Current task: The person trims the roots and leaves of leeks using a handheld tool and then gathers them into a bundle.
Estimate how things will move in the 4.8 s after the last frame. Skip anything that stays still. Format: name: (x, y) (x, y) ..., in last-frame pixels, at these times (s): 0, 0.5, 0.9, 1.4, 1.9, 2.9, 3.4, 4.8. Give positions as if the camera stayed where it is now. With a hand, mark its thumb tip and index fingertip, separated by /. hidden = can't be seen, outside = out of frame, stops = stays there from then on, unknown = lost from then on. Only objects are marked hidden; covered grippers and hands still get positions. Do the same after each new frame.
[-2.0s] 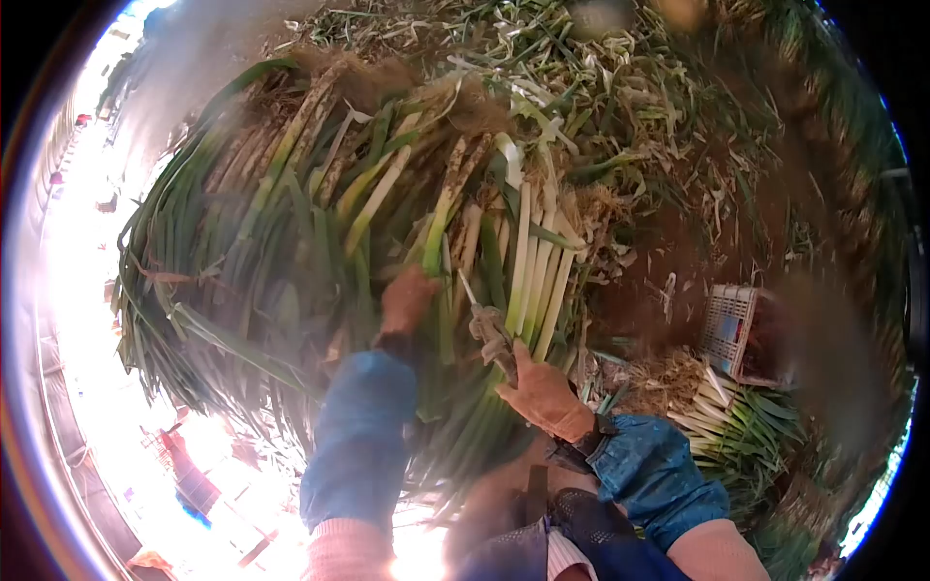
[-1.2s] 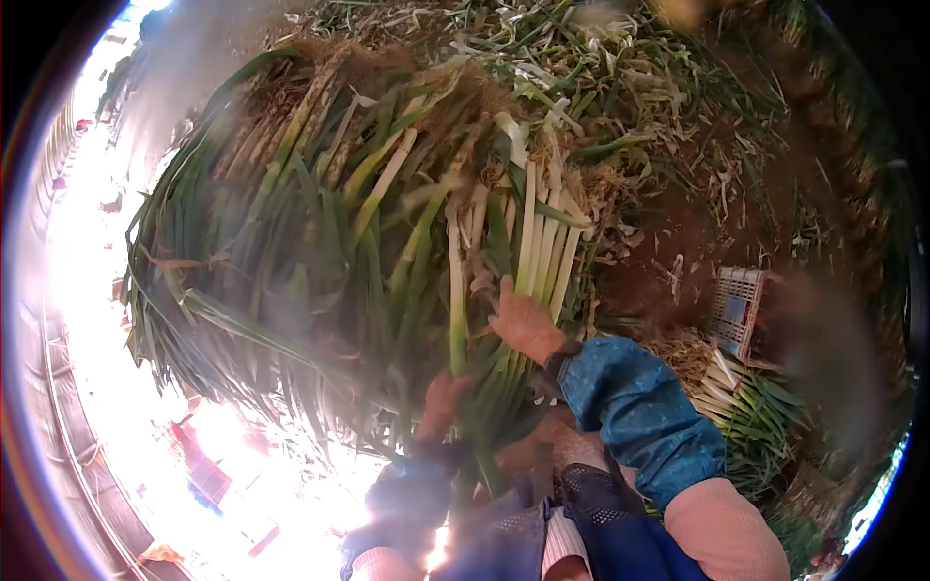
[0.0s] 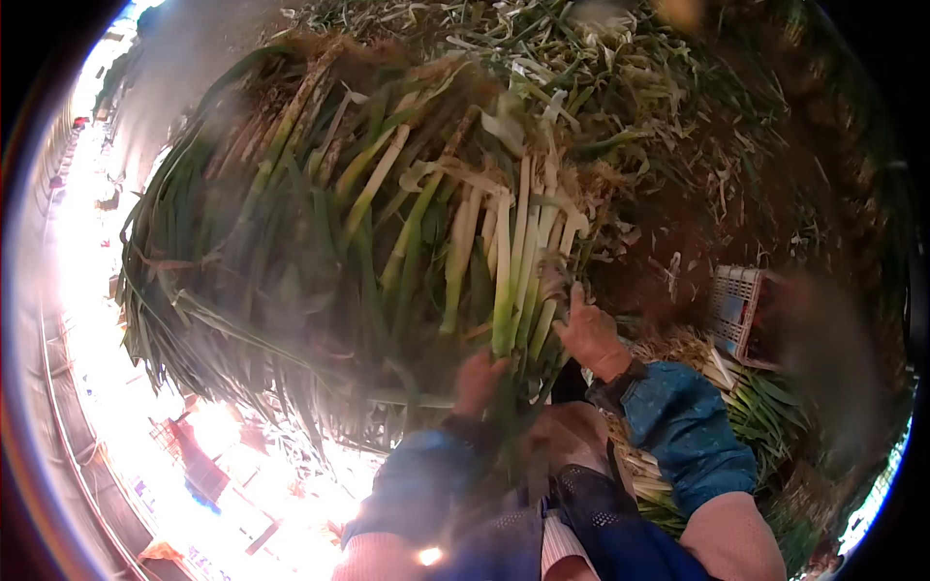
handheld air peeling gun with metal nozzle: (558, 282) (524, 291) (515, 287) (472, 337) (492, 384) (469, 333) (451, 284) (503, 310)
leek: (501, 320) (515, 302) hidden hidden hidden hidden hidden hidden
leek: (405, 238) (405, 238) (405, 238) (390, 268) (440, 279) (417, 330) (417, 355) hidden
left hand: (505, 368)/(498, 354) (508, 359)/(508, 350) (408, 252)/(399, 245) (401, 307)/(389, 305) (450, 325)/(426, 300) (433, 357)/(427, 355) (433, 400)/(431, 392) (372, 290)/(358, 275)
right hand: (558, 325)/(579, 288) (544, 325)/(559, 293) (516, 340)/(538, 303) (482, 390)/(501, 345) (507, 430)/(526, 385) (485, 380)/(498, 336) (463, 324)/(474, 292) (509, 354)/(527, 311)

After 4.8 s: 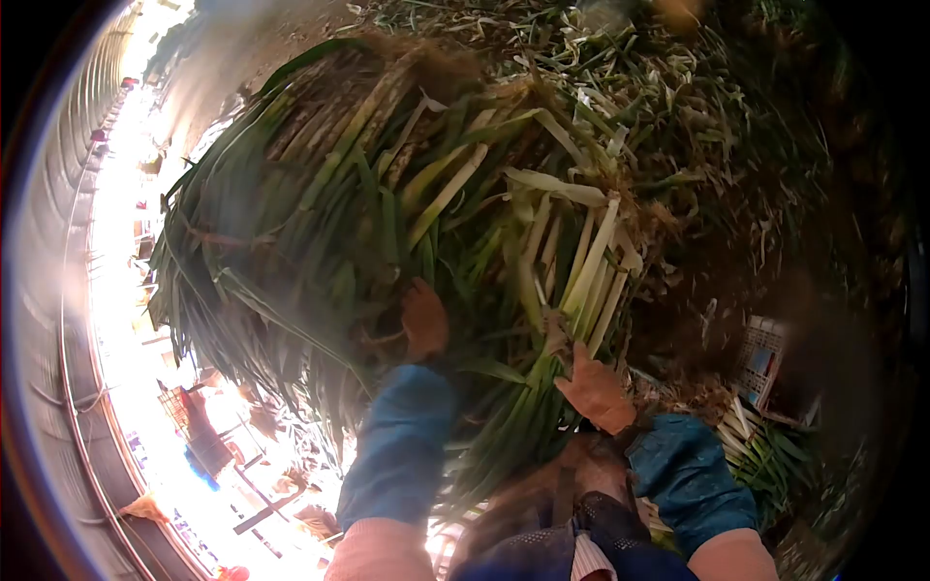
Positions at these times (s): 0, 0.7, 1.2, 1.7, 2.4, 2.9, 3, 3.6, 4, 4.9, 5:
handheld air peeling gun with metal nozzle: (559, 338) (555, 333) (572, 329) (548, 300) (550, 244) (570, 254) (564, 278) (554, 328) (591, 330) (531, 367) (540, 347)
slender leek: hidden (500, 258) (500, 231) (513, 261) (517, 285) (521, 311) (522, 314) (550, 348) hidden hidden hidden
leek: hidden hidden hidden hidden hidden hidden hidden (523, 235) (512, 233) (506, 309) (507, 316)
left hand: (428, 300)/(416, 283) (502, 380)/(500, 361) (501, 257)/(493, 256) (509, 306)/(503, 303) (509, 339)/(515, 331) (503, 382)/(514, 372) (506, 381)/(517, 368) (526, 413)/(525, 396) (511, 270)/(496, 259) (496, 344)/(481, 332) (496, 354)/(484, 342)
right hand: (560, 382)/(582, 342) (564, 378)/(585, 339) (571, 383)/(598, 342) (555, 349)/(578, 310) (558, 290)/(581, 252) (575, 300)/(598, 262) (573, 327)/(596, 285) (566, 377)/(584, 343) (590, 377)/(613, 345) (537, 414)/(559, 380) (539, 398)/(562, 364)

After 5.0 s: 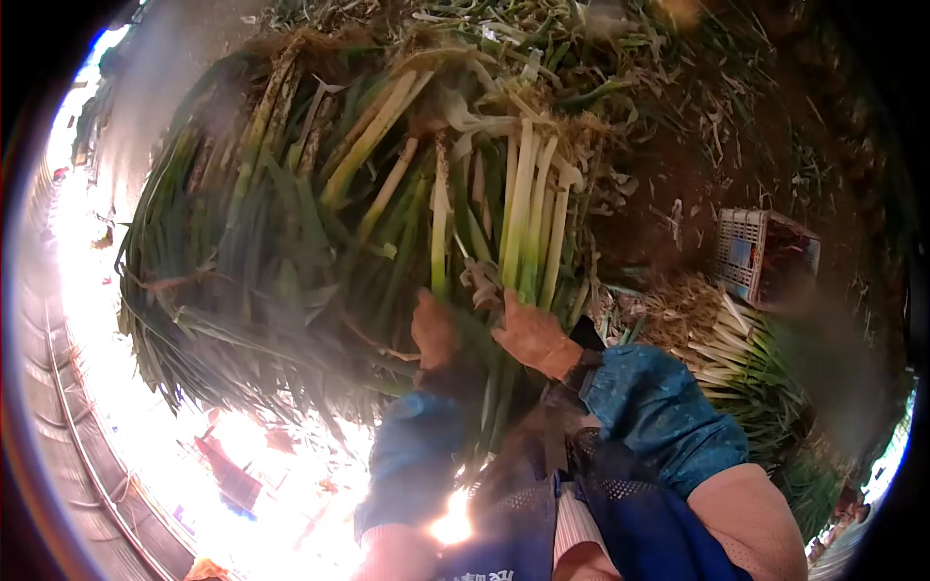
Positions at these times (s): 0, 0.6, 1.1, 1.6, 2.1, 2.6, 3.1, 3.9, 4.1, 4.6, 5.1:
handheld air peeling gun with metal nozzle: (484, 286) (469, 314) (437, 267) (473, 297) (506, 253) (483, 281) (473, 341) (453, 257) (509, 260) (542, 213) (501, 241)
leek: (439, 264) (420, 337) (424, 346) (462, 294) hidden hidden hidden hidden hidden hidden hidden
long leek: hidden hidden hidden hidden hidden (427, 262) (430, 287) (434, 338) (456, 298) (504, 291) (485, 254)
left hand: (445, 305)/(431, 297) (437, 375)/(424, 373) (443, 387)/(440, 380) (477, 347)/(469, 340) (417, 211)/(415, 210) (432, 308)/(435, 287) (433, 334)/(430, 319) (447, 401)/(444, 363) (463, 370)/(457, 327) (503, 344)/(491, 312) (410, 212)/(403, 207)
right hand: (497, 340)/(513, 298) (493, 362)/(504, 313) (463, 312)/(472, 268) (504, 329)/(512, 280) (519, 308)/(536, 264) (499, 329)/(517, 283) (501, 387)/(512, 339) (475, 294)/(479, 267) (523, 309)/(540, 277) (545, 268)/(567, 231) (513, 287)/(530, 252)

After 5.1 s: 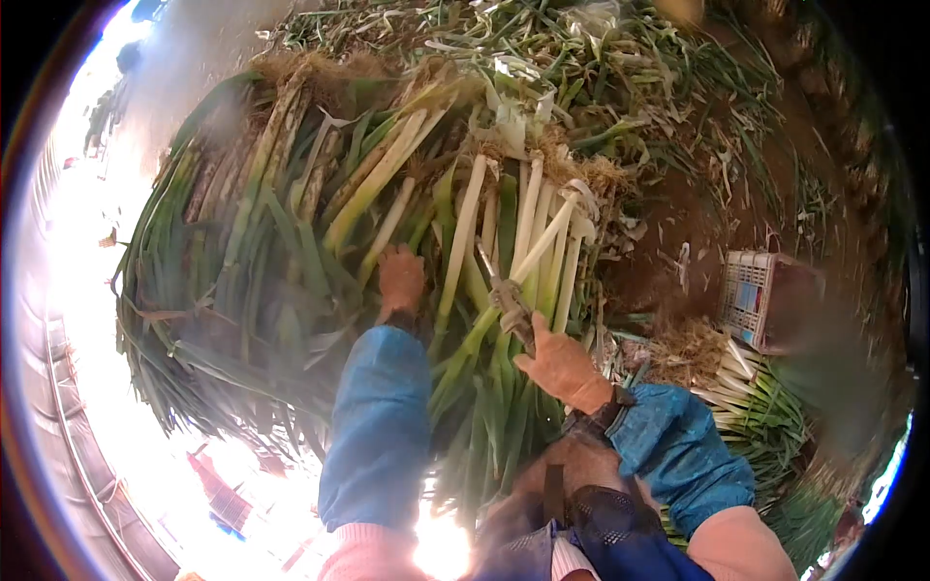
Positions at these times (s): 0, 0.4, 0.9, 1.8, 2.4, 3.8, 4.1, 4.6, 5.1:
handheld air peeling gun with metal nozzle: (510, 306) (472, 338) (497, 416) (457, 338) (503, 348) (488, 437) (483, 429) (474, 391) (459, 387)
slender leek: hidden (434, 280) (446, 345) (447, 376) (501, 309) hidden hidden hidden hidden
left hand: (416, 264)/(408, 257) (434, 299)/(421, 294) (460, 391)/(455, 384) (461, 422)/(457, 414) (497, 380)/(490, 369) (430, 394)/(440, 378) (419, 394)/(436, 386) (370, 343)/(367, 338) (413, 344)/(400, 347)
right hand: (521, 356)/(540, 318) (489, 389)/(506, 342) (522, 458)/(532, 413) (479, 372)/(486, 336) (531, 388)/(540, 343) (521, 480)/(528, 433) (513, 471)/(520, 423) (502, 436)/(510, 386) (483, 431)/(492, 382)

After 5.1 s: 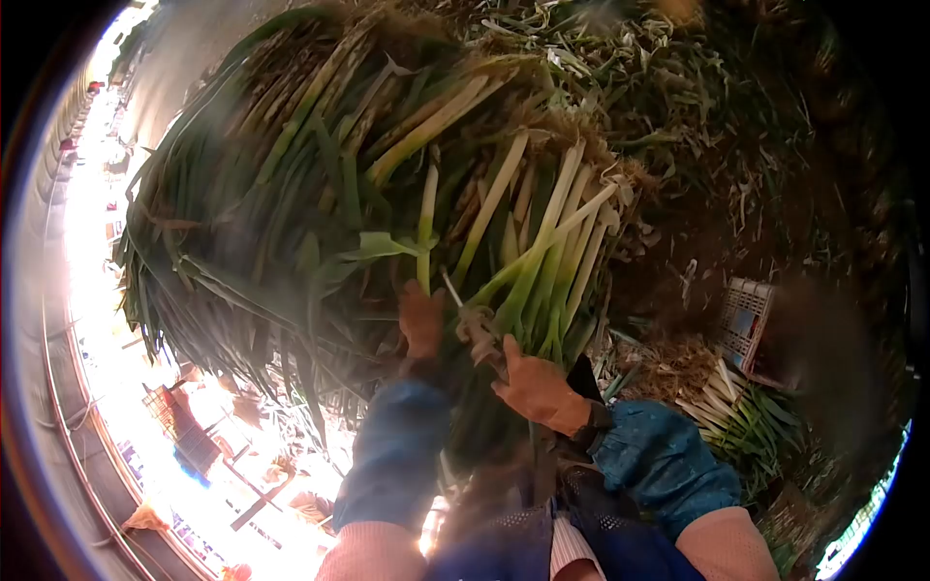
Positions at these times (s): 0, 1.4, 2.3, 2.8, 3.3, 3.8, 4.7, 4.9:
handheld air peeling gun with metal nozzle: (481, 336) (520, 298) (612, 258) (473, 315) (488, 345) (489, 376) (475, 346) (469, 315)
long leafy leek: (423, 264) (470, 288) (477, 301) stops
thick leek: hidden hidden (343, 162) (349, 196) (440, 268) (442, 262) (428, 296) (436, 327)
left hand: (435, 292)/(421, 293) (462, 319)/(451, 305) (407, 260)/(382, 236) (348, 283)/(334, 272) (463, 336)/(446, 334) (440, 322)/(438, 321) (449, 330)/(432, 324) (452, 358)/(440, 348)
right hand: (497, 383)/(513, 336) (523, 354)/(549, 311) (602, 303)/(629, 268) (485, 374)/(506, 320) (510, 397)/(525, 347) (510, 420)/(525, 371) (494, 396)/(511, 347) (490, 363)/(504, 317)

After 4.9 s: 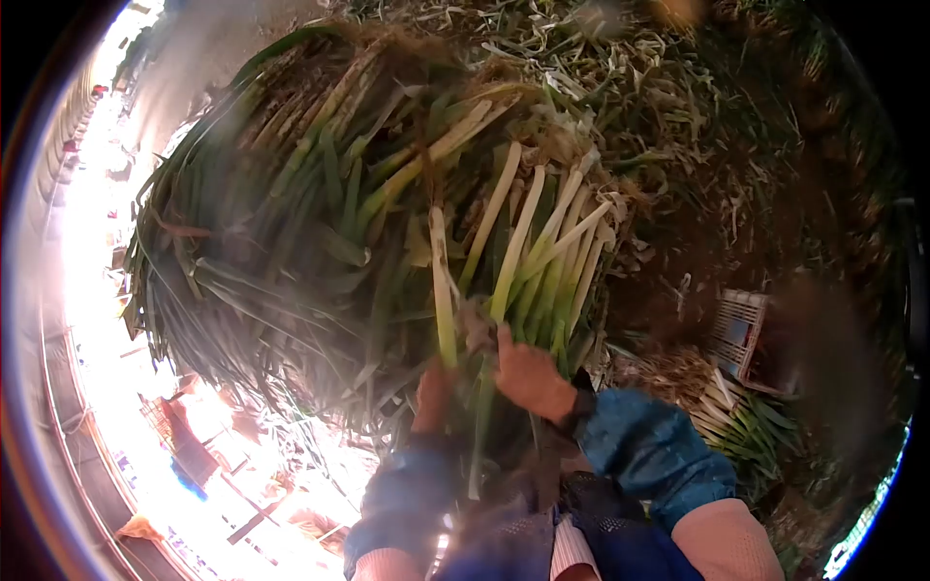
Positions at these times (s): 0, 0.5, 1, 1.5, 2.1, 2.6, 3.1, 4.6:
handheld air peeling gun with metal nozzle: (477, 325) (479, 329) (490, 324) (536, 313) (569, 263) (556, 275) (459, 265) (503, 298)
thick leek: (446, 337) (449, 348) (456, 348) (503, 284) (538, 308) (535, 285) stops
yellowish leek: (381, 198) (381, 198) (381, 198) (381, 198) (381, 198) (381, 198) (393, 187) (473, 249)
left hand: (460, 368)/(447, 359) (465, 384)/(449, 370) (470, 385)/(450, 372) (503, 319)/(483, 310) (524, 357)/(505, 327) (391, 267)/(371, 243) (381, 214)/(371, 201) (477, 289)/(457, 283)
right hand: (497, 370)/(510, 328) (502, 368)/(512, 337) (505, 369)/(522, 331) (545, 363)/(570, 321) (572, 303)/(594, 278) (558, 324)/(574, 285) (472, 312)/(488, 273) (510, 347)/(530, 313)

